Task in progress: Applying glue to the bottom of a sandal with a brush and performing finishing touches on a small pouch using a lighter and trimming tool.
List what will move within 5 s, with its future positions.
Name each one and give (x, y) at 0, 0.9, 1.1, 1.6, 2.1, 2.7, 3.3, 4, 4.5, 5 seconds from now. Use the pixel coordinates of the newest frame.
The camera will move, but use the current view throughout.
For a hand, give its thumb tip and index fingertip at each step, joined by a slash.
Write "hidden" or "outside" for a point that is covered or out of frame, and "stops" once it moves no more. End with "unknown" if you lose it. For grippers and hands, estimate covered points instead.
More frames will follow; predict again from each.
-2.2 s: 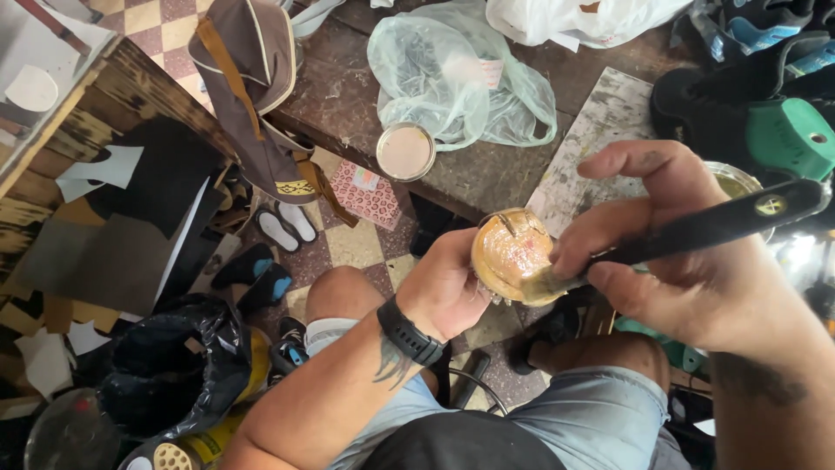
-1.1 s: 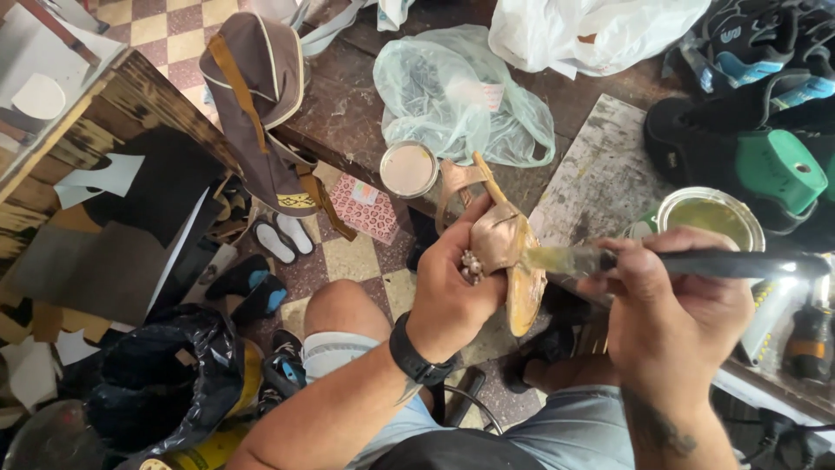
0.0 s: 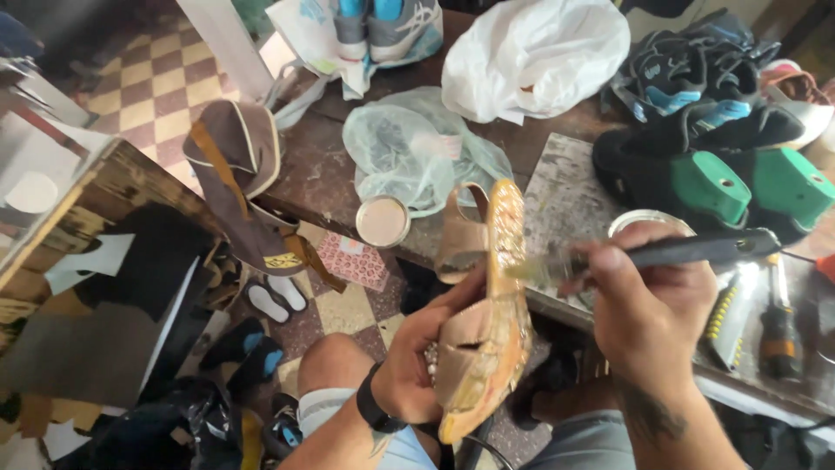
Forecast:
tan sandal with beaded gold straps: (492, 313) (402, 298) (398, 294) (388, 328) outside outside outside outside outside outside
black-handled glue brush: (648, 257) (693, 265) (679, 291) (612, 345) (284, 352) outside outside outside outside outside
left hand: (470, 391)/(492, 320) (336, 317)/(379, 286) (325, 322)/(369, 284) (303, 335)/(365, 295) outside/(145, 445) outside outside outside outside outside
right hand: (592, 244)/(609, 244) (660, 250)/(675, 243) (658, 269)/(644, 254) (560, 334)/(561, 308) (241, 417)/(276, 359) outside outside outside outside outside

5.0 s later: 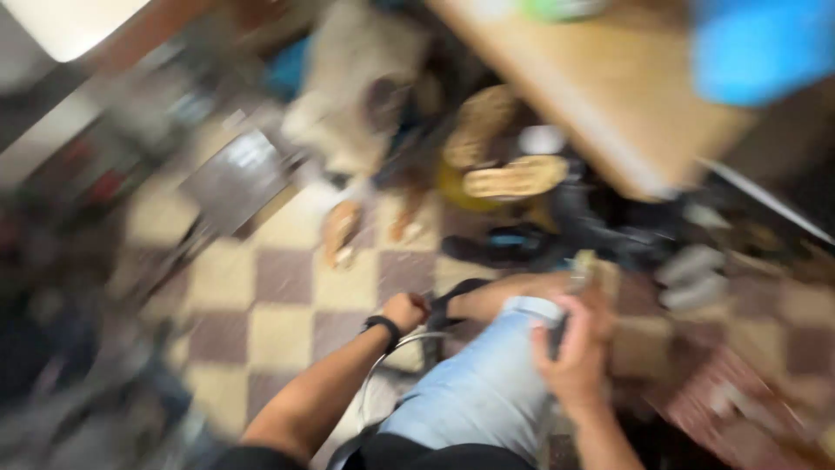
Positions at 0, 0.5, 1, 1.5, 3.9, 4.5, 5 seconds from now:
black-handled glue brush: (569, 307) outside outside outside hidden hidden hidden
green and white glue can: outside outside outside outside (779, 29) hidden hidden
left hand: (427, 315)/(430, 314) outside outside outside outside outside outside
right hand: (542, 328)/(563, 302) outside outside outside outside outside outside

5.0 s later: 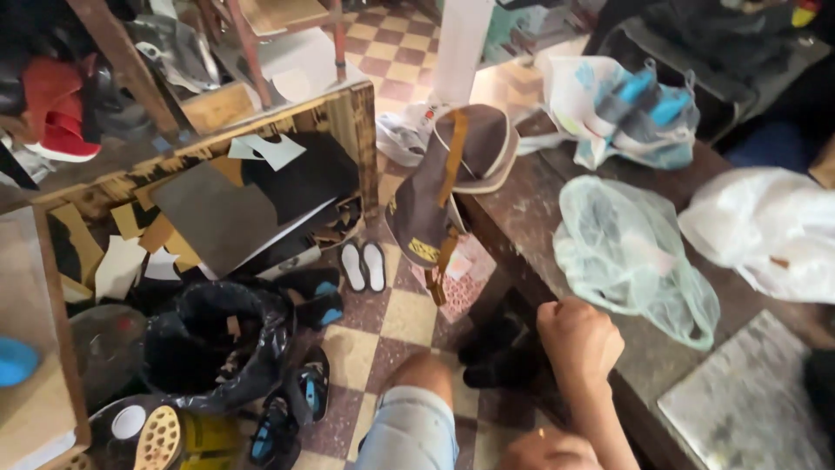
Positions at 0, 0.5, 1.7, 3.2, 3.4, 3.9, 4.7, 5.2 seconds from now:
brown pouch with orange strap: (444, 183) (458, 175) (626, 455) outside outside outside outside outside
left hand: (565, 436)/(575, 466) (444, 134)/(438, 107) outside/(662, 427) (567, 437)/(561, 404) (564, 457)/(560, 418) (570, 430)/(572, 404) outside outside
right hand: (558, 312)/(562, 329) (480, 157)/(522, 162) outside/(802, 447) outside outside outside outside outside

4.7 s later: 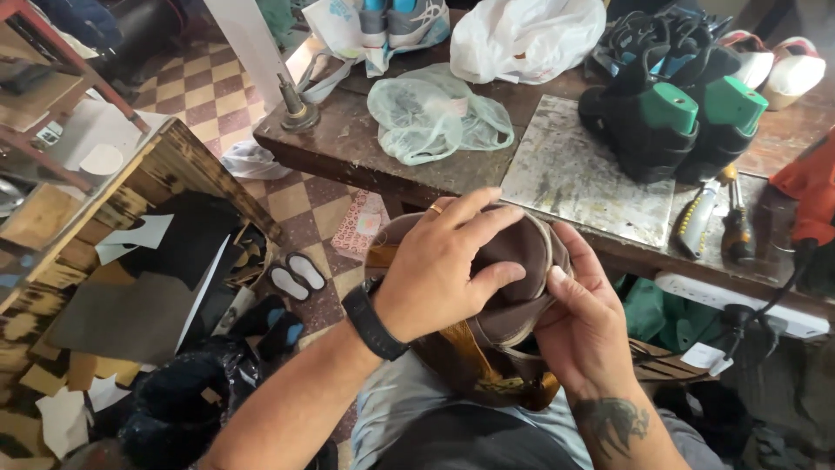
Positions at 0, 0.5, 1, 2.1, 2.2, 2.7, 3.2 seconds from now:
brown pouch with orange strap: (485, 298) (485, 296) (492, 277) (438, 295) (433, 289) (438, 296) (449, 306)
left hand: (519, 270)/(519, 210) (533, 291)/(518, 262) (520, 309)/(521, 266) (465, 186)/(443, 213) (454, 180)/(437, 208) (443, 178)/(418, 207) (459, 224)/(482, 196)
right hand: (553, 274)/(554, 227) (547, 287)/(545, 230) (553, 298)/(581, 228) (513, 271)/(558, 212) (506, 313)/(524, 284) (545, 345)/(530, 313) (560, 257)/(565, 203)

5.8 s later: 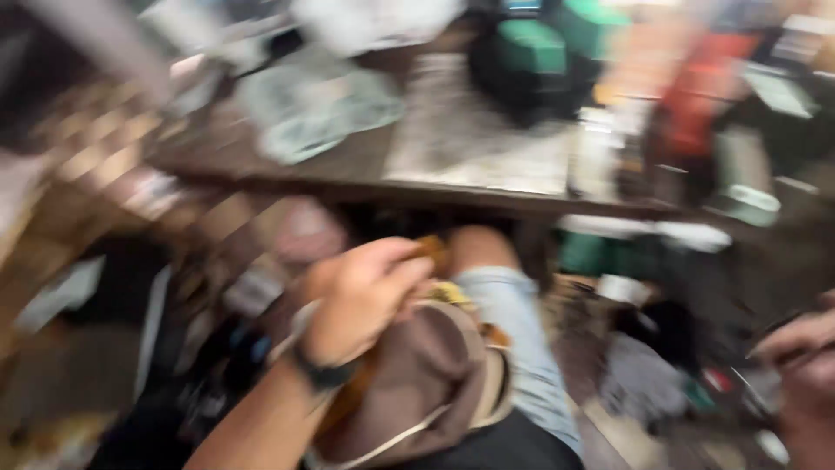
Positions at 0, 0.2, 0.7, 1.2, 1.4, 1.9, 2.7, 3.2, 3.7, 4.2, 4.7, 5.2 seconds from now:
brown pouch with orange strap: (411, 379) (398, 387) (378, 405) (379, 409) (380, 411) (375, 408) (392, 397) (377, 412) (278, 459) (403, 364) (398, 319) (402, 314)
large metal scissors: hidden (533, 317) (461, 342) (474, 341) (477, 341) (545, 283) (480, 327) (566, 415) (557, 358) (549, 304) (510, 281) (536, 268)
left hand: (424, 266)/(430, 265) (421, 267)/(432, 276) (435, 282)/(430, 312) (439, 290)/(433, 322) (440, 291)/(429, 321) (438, 298)/(435, 291) (325, 454)/(316, 386) outside outside (208, 400)/(244, 335) (251, 351)/(257, 266) (264, 342)/(263, 270)
right hand: (754, 312)/(722, 316) (551, 399)/(532, 339) (472, 398)/(474, 363) (476, 394)/(486, 366) (480, 397)/(498, 378) (517, 340)/(531, 293) (483, 392)/(492, 351) (610, 435)/(577, 435) unknown

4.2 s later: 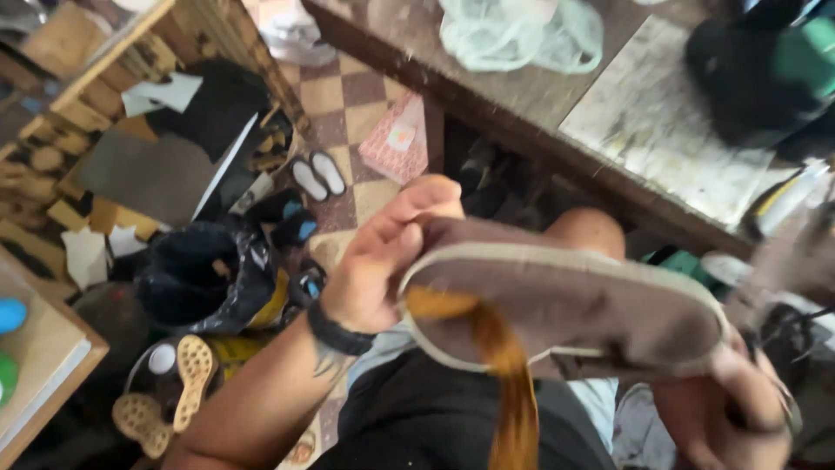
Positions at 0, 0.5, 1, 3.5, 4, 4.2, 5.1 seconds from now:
brown pouch with orange strap: (561, 303) (571, 260) (565, 258) (528, 279) (494, 274) (471, 288) (527, 302)
large metal scissors: (753, 320) (713, 279) (727, 280) (691, 124) stops
small red lighter: hidden hidden hidden hidden (718, 313) (700, 300) (617, 241)
left hand: (418, 242)/(452, 201) (469, 218)/(481, 142) (484, 216)/(494, 148) (552, 344)/(549, 349) (543, 358)/(538, 352) (619, 315)/(654, 302) (602, 196)/(614, 177)
right hand: (713, 345)/(690, 317) (674, 299)/(667, 312) (651, 308)/(650, 294) unknown

